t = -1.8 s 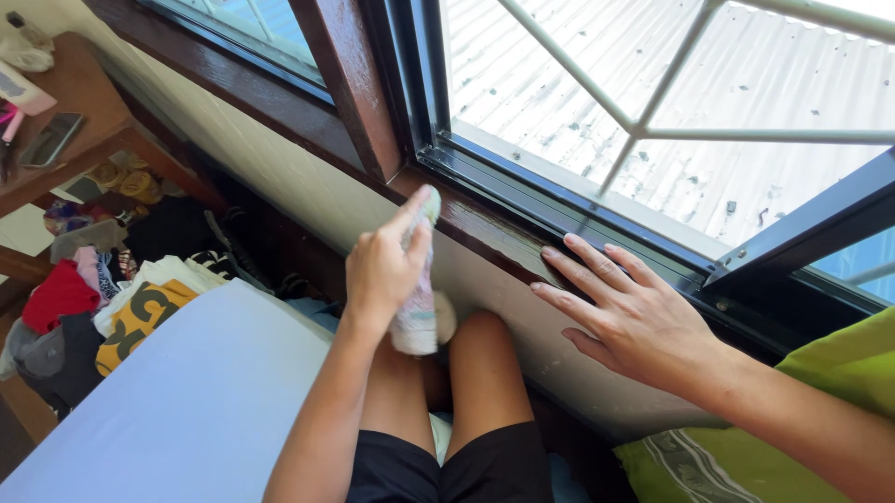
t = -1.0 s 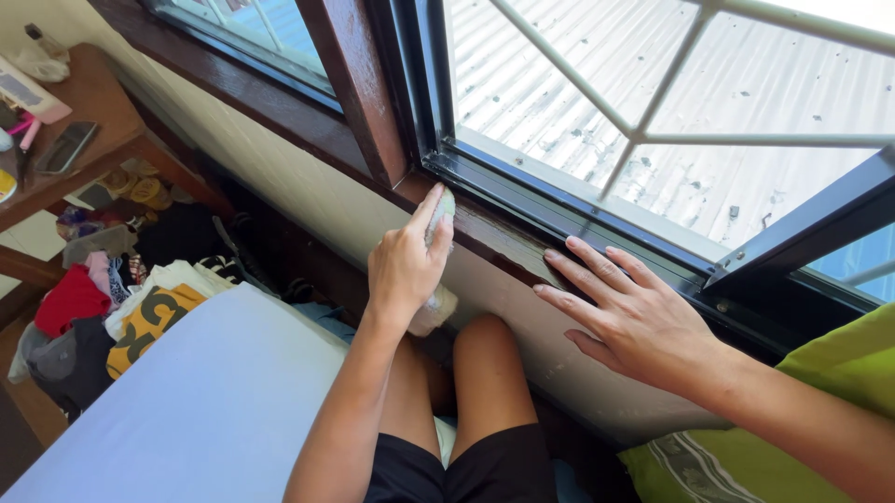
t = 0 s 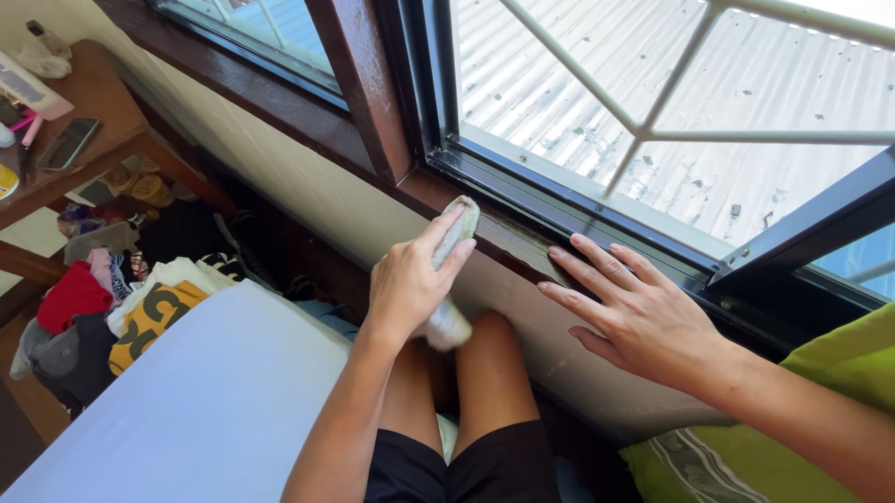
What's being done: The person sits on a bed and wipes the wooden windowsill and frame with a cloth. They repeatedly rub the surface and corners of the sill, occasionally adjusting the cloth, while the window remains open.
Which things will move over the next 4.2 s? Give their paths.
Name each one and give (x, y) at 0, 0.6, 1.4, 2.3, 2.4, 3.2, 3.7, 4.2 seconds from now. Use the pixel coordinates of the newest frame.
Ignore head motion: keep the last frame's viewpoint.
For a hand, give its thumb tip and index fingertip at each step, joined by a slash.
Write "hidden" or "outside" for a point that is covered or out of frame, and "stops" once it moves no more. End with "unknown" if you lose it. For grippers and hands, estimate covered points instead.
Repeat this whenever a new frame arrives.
white patterned cleaning cloth: (450, 279) (446, 298) (472, 270) (472, 294) (461, 299) (450, 295) (449, 290) (437, 297)
left hand: (468, 242)/(461, 204) (478, 241)/(455, 202) (481, 246)/(477, 213) (495, 262)/(482, 223) (487, 242)/(469, 204) (473, 239)/(453, 199) (472, 226)/(450, 191) (462, 238)/(445, 200)

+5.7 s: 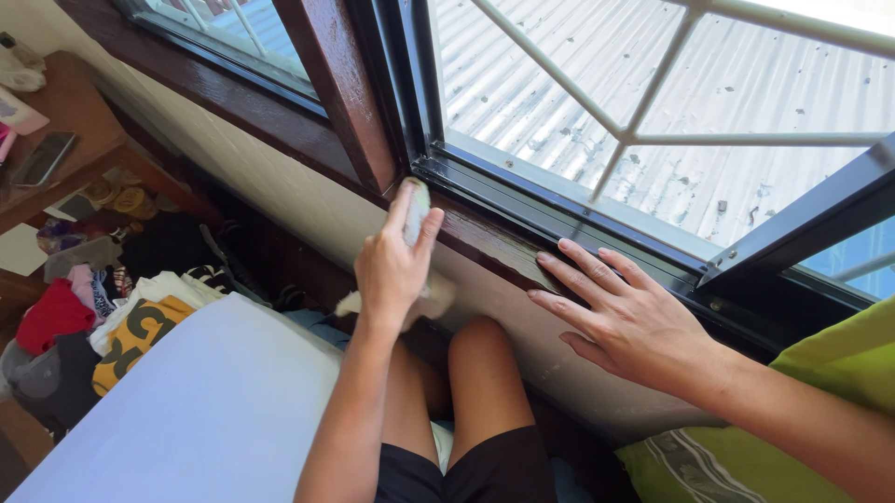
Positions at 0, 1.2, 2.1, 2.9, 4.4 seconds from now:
white patterned cleaning cloth: (422, 272) (467, 290) (440, 273) (428, 266) (422, 268)
left hand: (439, 212)/(410, 182) (447, 260)/(421, 221) (419, 259)/(394, 215) (395, 238)/(370, 203) (387, 229)/(360, 192)

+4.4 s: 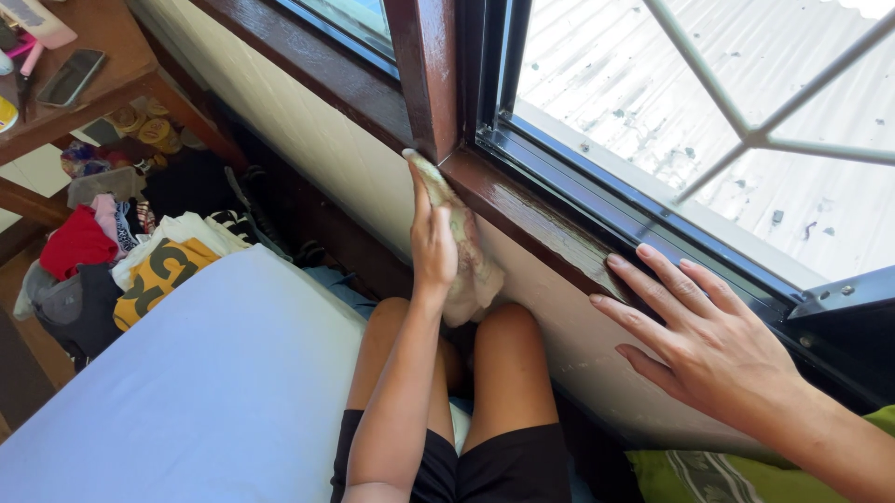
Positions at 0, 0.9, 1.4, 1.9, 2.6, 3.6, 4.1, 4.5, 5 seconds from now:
white patterned cleaning cloth: (468, 251) (485, 271) (467, 249) (461, 264) (476, 276) (457, 216) (509, 291) (564, 316) (611, 354)
left hand: (437, 205)/(412, 160) (472, 235)/(445, 179) (463, 203)/(461, 148) (468, 207)/(458, 148) (495, 229)/(518, 185) (457, 204)/(461, 150) (516, 254)/(532, 197) (577, 301)/(609, 247) (629, 345)/(674, 294)
right hand: (619, 352)/(593, 296) (620, 353)/(593, 297) (620, 352)/(598, 299) (623, 354)/(599, 301) (622, 352)/(598, 301) (623, 354)/(598, 302) (623, 350)/(604, 306) (714, 277)/(683, 250) (752, 232)/(698, 230)

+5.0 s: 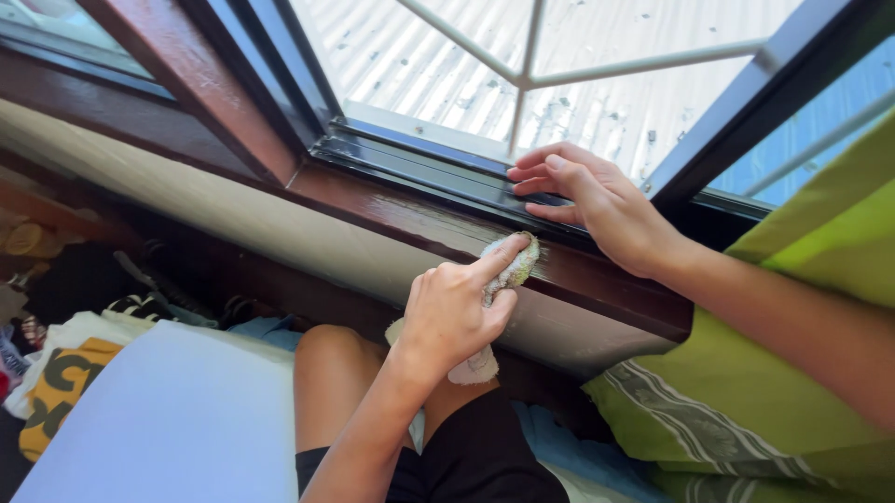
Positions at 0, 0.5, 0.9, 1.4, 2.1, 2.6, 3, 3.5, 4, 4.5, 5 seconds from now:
white patterned cleaning cloth: (489, 307) (514, 334) (497, 366) (453, 281) (484, 348) (457, 262) (404, 198) (378, 180) (390, 220) (393, 220) (403, 217)
left hand: (500, 294)/(526, 235) (527, 317)/(555, 273) (473, 317)/(488, 321) (478, 257)/(448, 203) (541, 338)/(540, 283) (423, 230)/(405, 141) (381, 173)/(364, 147) (340, 207)/(339, 180) (339, 222)/(334, 191) (344, 223)/(333, 191) (351, 224)/(336, 191)
right hand: (549, 160)/(517, 173) (552, 163)/(515, 172) (550, 166)/(519, 174) (545, 172)/(514, 180) (541, 176)/(513, 183) (438, 213)/(435, 165) (386, 70)/(398, 95) (373, 70)/(375, 91) (329, 178)/(333, 130) (328, 169)/(361, 136) (333, 178)/(348, 140)

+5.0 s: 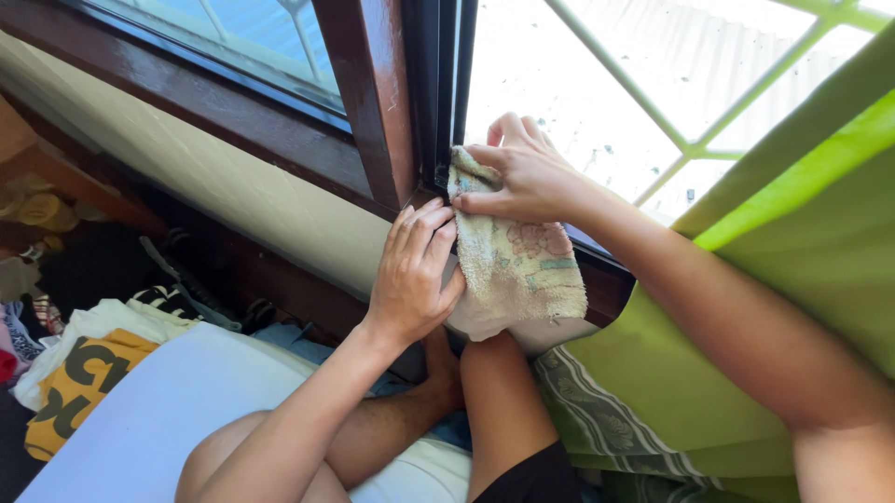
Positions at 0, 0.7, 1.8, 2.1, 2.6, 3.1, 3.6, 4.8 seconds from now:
right hand: (453, 207)/(462, 170) (448, 203)/(444, 154) (450, 200)/(476, 176) (456, 204)/(458, 163) (457, 205)/(449, 172) (455, 202)/(443, 170) (455, 205)/(454, 185) (461, 208)/(442, 177)

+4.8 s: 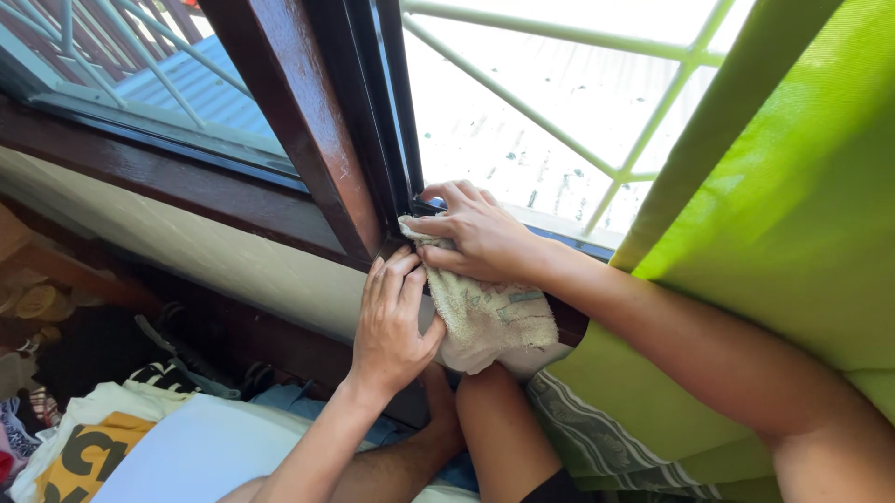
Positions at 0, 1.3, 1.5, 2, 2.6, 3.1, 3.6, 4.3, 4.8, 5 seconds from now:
white patterned cleaning cloth: (484, 302) (472, 278) (465, 244) (487, 267) (497, 265) (506, 264) (503, 267) (462, 283) (446, 287) (447, 275)
left hand: (440, 310)/(430, 269) (439, 304)/(430, 269) (439, 308)/(428, 275) (436, 304)/(432, 260) (441, 306)/(432, 261) (443, 307)/(433, 261) (442, 306)/(433, 260) (375, 217)/(305, 174) (375, 221)/(301, 180) (376, 222)/(302, 182)
right hand: (423, 254)/(404, 228) (426, 166)/(422, 168) (471, 114)/(461, 105) (456, 147)/(478, 59) (466, 150)/(481, 69) (486, 150)/(486, 58) (485, 154)/(476, 71) (424, 195)/(368, 158) (418, 207)/(369, 173) (419, 189)/(364, 152)

